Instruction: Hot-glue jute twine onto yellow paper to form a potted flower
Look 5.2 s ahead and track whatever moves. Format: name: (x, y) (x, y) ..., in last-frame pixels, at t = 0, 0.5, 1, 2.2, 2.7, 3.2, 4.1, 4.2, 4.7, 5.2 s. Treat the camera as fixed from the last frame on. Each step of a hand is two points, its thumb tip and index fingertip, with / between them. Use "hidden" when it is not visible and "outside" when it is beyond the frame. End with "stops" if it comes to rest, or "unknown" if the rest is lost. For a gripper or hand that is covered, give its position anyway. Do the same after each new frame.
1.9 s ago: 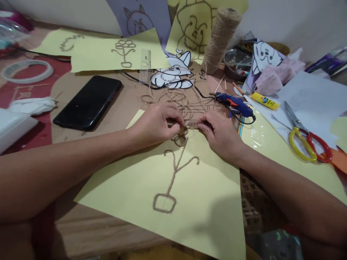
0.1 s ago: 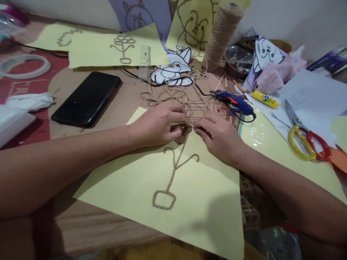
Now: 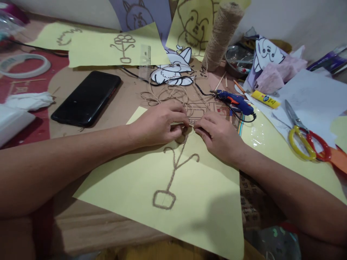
loose jute twine strand: (191, 126) (190, 125) (192, 125) (188, 123) (188, 123) (193, 126) (192, 123) (194, 124) (196, 114) (207, 102)
left hand: (179, 126)/(188, 128) (178, 125)/(188, 126) (180, 126)/(191, 128) (177, 122)/(184, 128) (176, 123)/(184, 129) (178, 127)/(191, 130) (174, 120)/(186, 119) (175, 117)/(185, 118) (183, 107)/(186, 108) (193, 101)/(191, 100)
right hand: (197, 128)/(194, 132) (196, 130)/(193, 134) (196, 128)/(194, 132) (194, 128)/(190, 130) (195, 127)/(191, 128) (201, 133)/(199, 130) (204, 124)/(205, 124) (209, 119)/(212, 122) (218, 110)/(217, 118) (239, 94)/(243, 115)

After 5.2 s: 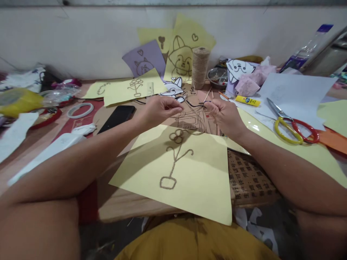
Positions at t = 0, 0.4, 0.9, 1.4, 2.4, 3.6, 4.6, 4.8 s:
yellow paper with twine potted flower: (176, 168) (176, 168) (176, 168) (176, 168) (176, 168) (187, 166) (182, 163) (182, 163)
loose jute twine strand: (191, 110) (192, 119) (187, 112) (189, 117) (182, 105) (183, 122) (180, 115) (179, 116)
left hand: (182, 112)/(182, 112) (175, 124)/(179, 123) (173, 100)/(173, 96) (180, 117)/(181, 117) (172, 97)/(172, 97) (171, 136)/(167, 132) (184, 120)/(183, 122) (184, 118)/(182, 120)
right hand: (203, 102)/(217, 114) (204, 113)/(209, 109) (201, 121)/(201, 117) (199, 120)/(200, 122) (194, 122)/(190, 107) (195, 119)/(197, 123) (189, 105)/(187, 97) (209, 91)/(209, 96)

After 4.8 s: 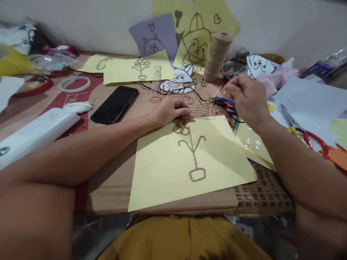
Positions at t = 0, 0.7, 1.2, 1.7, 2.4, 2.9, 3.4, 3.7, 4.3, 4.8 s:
blue hot glue gun: (227, 104) (233, 105) (242, 89) (244, 85) (249, 76) (221, 100) (217, 106) (216, 107) stops
right hand: (226, 84)/(225, 91) (236, 112)/(235, 111) (242, 101)/(249, 95) unknown

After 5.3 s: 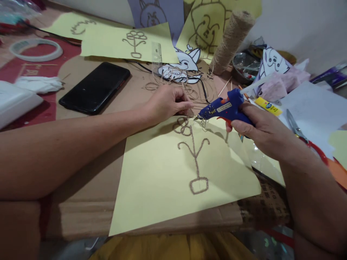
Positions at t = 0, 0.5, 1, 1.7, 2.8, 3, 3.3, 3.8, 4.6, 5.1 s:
blue hot glue gun: (227, 108) (226, 108) (226, 110) (225, 110) (231, 102) (236, 98) (236, 100) (232, 106) (235, 108) (235, 108)
loose jute twine strand: (189, 102) (189, 102) (189, 102) (189, 102) (190, 102) (190, 102) (192, 104) (193, 107) (194, 107) (192, 114)
left hand: (193, 105)/(188, 109) (194, 105)/(188, 110) (193, 105)/(188, 110) (194, 105)/(189, 109) (194, 105)/(189, 110) (193, 105)/(189, 110) (194, 109)/(191, 111) (195, 112)/(193, 113) (193, 100)/(193, 112) (179, 111)/(188, 116)
right hand: (229, 121)/(230, 121) (229, 120)/(230, 121) (230, 123)/(232, 123) (229, 123)/(234, 125) (231, 114)/(232, 121) (237, 106)/(238, 112) (236, 97)/(241, 107) (239, 102)/(241, 101) (196, 111)/(195, 114) (201, 116)/(199, 117)

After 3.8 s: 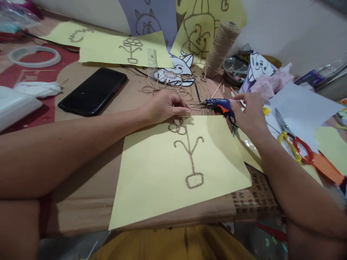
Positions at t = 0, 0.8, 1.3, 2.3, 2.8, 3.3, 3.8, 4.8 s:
loose jute twine strand: (188, 108) (188, 108) (187, 114) (184, 116) stops
left hand: (189, 113)/(188, 114) (187, 101)/(187, 112) (175, 112)/(183, 116) (176, 115)/(181, 116) (175, 114)/(183, 119) (175, 114)/(185, 119) stops
right hand: (230, 102)/(232, 101) (190, 112)/(189, 115) (195, 116)/(194, 118) (188, 121)/(189, 125) (189, 117)/(190, 122) (187, 119)/(187, 123) (189, 121)/(186, 122) (187, 121)/(186, 125)

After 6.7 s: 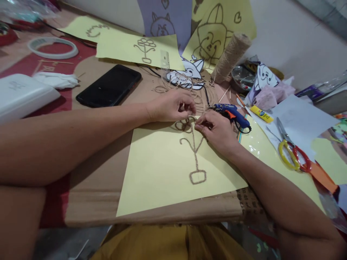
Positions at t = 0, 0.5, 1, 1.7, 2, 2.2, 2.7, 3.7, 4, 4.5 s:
yellow paper with twine potted flower: (179, 163) (179, 163) (179, 163) (179, 163) (179, 163) (181, 160) (175, 172) (175, 168) stops
blue hot glue gun: (234, 113) (234, 113) (234, 113) (234, 113) (234, 113) (234, 113) (234, 113) (253, 101) (262, 95) (232, 116)
loose jute twine strand: (195, 117) (202, 114) (201, 114) (196, 115) (198, 115) (193, 103) (183, 93) stops
left hand: (189, 113)/(194, 115) (204, 118)/(204, 110) (200, 125)/(206, 119) (185, 111)/(194, 112) (184, 113)/(190, 119) (189, 115)/(190, 114) (190, 126)/(188, 124) (188, 123)/(188, 123) (189, 128)/(188, 127) (188, 133)/(187, 135)
right hand: (196, 125)/(197, 127) (196, 126)/(196, 127) (197, 124)/(195, 125) (200, 123)/(196, 123) (203, 120)/(199, 119) (201, 122)/(198, 118) (208, 138)/(207, 134) unknown

